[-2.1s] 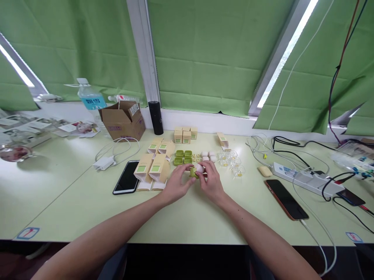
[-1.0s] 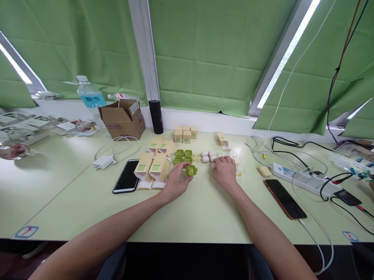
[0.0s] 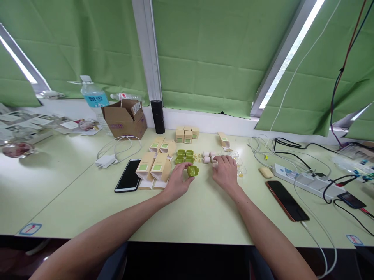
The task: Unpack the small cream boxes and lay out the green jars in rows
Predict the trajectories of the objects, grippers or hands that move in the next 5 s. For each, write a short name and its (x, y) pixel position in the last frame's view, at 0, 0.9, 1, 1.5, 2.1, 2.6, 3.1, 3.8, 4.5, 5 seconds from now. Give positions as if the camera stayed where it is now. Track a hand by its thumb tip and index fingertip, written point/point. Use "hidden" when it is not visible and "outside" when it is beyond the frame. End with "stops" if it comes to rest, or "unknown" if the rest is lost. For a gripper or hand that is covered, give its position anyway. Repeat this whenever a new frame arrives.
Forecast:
left hand: (192, 177)/(192, 166) (196, 178)/(194, 168) (197, 178)/(195, 168) (196, 171)/(192, 172) (197, 172)/(192, 175) (196, 174)/(194, 165) (198, 179)/(197, 167) (197, 184)/(199, 172) (194, 180)/(193, 172) (191, 180)/(190, 173)
right hand: (215, 168)/(214, 161) (197, 178)/(195, 166) (197, 177)/(195, 167) (198, 174)/(197, 164) (195, 177)/(195, 167) (197, 174)/(198, 164) (197, 177)/(195, 171) (199, 175)/(195, 178) (203, 171)/(200, 171) (206, 168)/(203, 171)

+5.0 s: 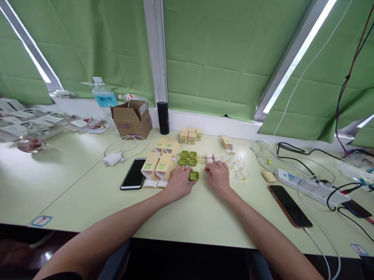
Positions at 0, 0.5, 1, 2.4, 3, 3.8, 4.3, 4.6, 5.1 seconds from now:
small cream box with green label: (199, 135) (199, 135) (199, 135) (199, 135) (199, 135) (197, 136) (208, 129) (199, 161) (197, 191)
left hand: (193, 181)/(192, 174) (191, 180)/(193, 180) (191, 179)/(193, 181) (190, 174)/(191, 175) (190, 147)/(193, 142) (201, 138)/(202, 128) (206, 134)/(208, 124) (201, 168)/(202, 153) (194, 204)/(199, 182)
right hand: (208, 170)/(206, 172) (207, 166)/(204, 170) (206, 165)/(204, 169) (196, 191)/(198, 194) (195, 192)/(198, 195) (195, 192)/(198, 195) (196, 190)/(197, 192) (208, 180)/(205, 179) (211, 179)/(208, 182)

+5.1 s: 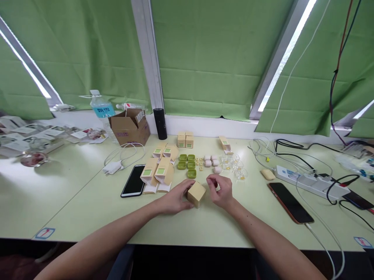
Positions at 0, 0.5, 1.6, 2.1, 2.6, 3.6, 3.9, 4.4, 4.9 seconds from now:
small cream box with green label: (196, 194) (191, 187) (192, 184) (193, 185) (193, 185) (192, 189) (189, 184) (183, 170) (188, 172)
green plastic jar base: hidden hidden hidden hidden hidden hidden (198, 180) (206, 178) (203, 186)
left hand: (195, 207)/(199, 184) (193, 193)/(192, 179) (192, 191)/(191, 178) (192, 191)/(192, 182) (193, 193)/(195, 175) (188, 193)/(199, 181) (184, 191)/(194, 176) (183, 177)/(180, 161) (181, 171)/(182, 164)
right hand: (209, 181)/(207, 184) (202, 185)/(201, 175) (209, 178)/(207, 169) (212, 175)/(205, 175) (204, 186)/(196, 184) (197, 188)/(197, 190) (204, 178)/(206, 181) (208, 174)/(209, 178) (204, 179)/(202, 175)

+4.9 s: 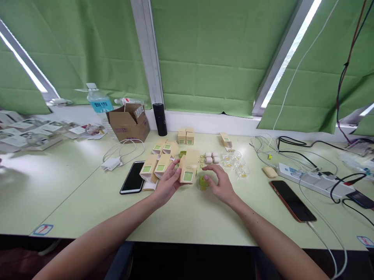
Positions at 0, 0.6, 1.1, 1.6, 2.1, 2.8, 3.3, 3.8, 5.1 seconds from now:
small cream box with green label: (188, 169) (207, 167) (206, 167) (204, 169) (206, 167) (203, 167) (202, 171) (205, 173) (208, 135)
left hand: (181, 168)/(182, 160) (197, 164)/(197, 158) (199, 179)/(196, 162) (198, 180)/(195, 165) (198, 184)/(196, 166) (197, 179)/(196, 166) (203, 189)/(197, 164) (200, 176)/(200, 171) (211, 137)/(208, 142)
right hand: (205, 176)/(203, 172) (213, 170)/(206, 165) (211, 172)/(207, 163) (206, 177)/(205, 167) (209, 173)/(207, 164) (207, 174)/(207, 168) (206, 173)/(208, 168) (208, 173)/(210, 168) (212, 175)/(209, 176)

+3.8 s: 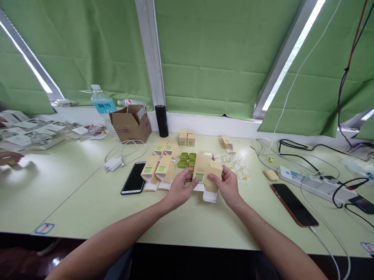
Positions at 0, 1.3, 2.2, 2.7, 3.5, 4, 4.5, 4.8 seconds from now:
small cream box with green label: (206, 175) (210, 137) (214, 141) (216, 143) stops
green plastic jar base: (206, 184) (206, 184) (206, 184) (206, 184) (203, 184) (202, 183) (205, 177) (199, 179)
left hand: (201, 178)/(201, 173) (212, 139)/(209, 144) unknown
right hand: (209, 174)/(211, 170) (213, 177)/(210, 178) (213, 177)/(209, 179) (215, 173)/(213, 175) (207, 181)/(205, 182) (205, 181)/(205, 183) (209, 172)/(211, 175) (208, 174)/(207, 176)

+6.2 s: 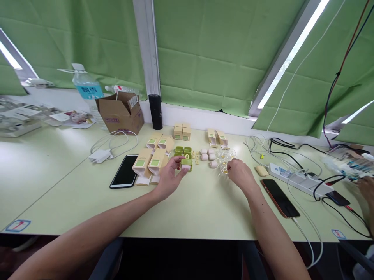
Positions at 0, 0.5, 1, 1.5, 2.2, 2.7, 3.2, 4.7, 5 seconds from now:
green plastic jar base: (186, 162) (187, 162) (188, 173) (190, 173) (188, 175) (189, 175) (188, 176) (192, 174) (190, 173)
pale pink rounded insert: (186, 167) (187, 167) (193, 174) (197, 175) (194, 176) (195, 176) (194, 176) (219, 157) (207, 160)
left hand: (188, 167)/(184, 159) (189, 168)/(185, 160) (196, 178)/(187, 171) (192, 177)/(191, 167) (193, 178)/(195, 171) (193, 178)/(196, 171) (190, 176)/(193, 177) (193, 181)/(193, 171) (192, 179)/(192, 169)
right hand: (233, 172)/(229, 173) (223, 163)/(219, 162) (195, 177)/(191, 171) (198, 179)/(195, 171) (195, 182)/(191, 170) (195, 182)/(191, 170) (194, 180)/(190, 171) (217, 160)/(218, 155) (207, 163)/(207, 157)

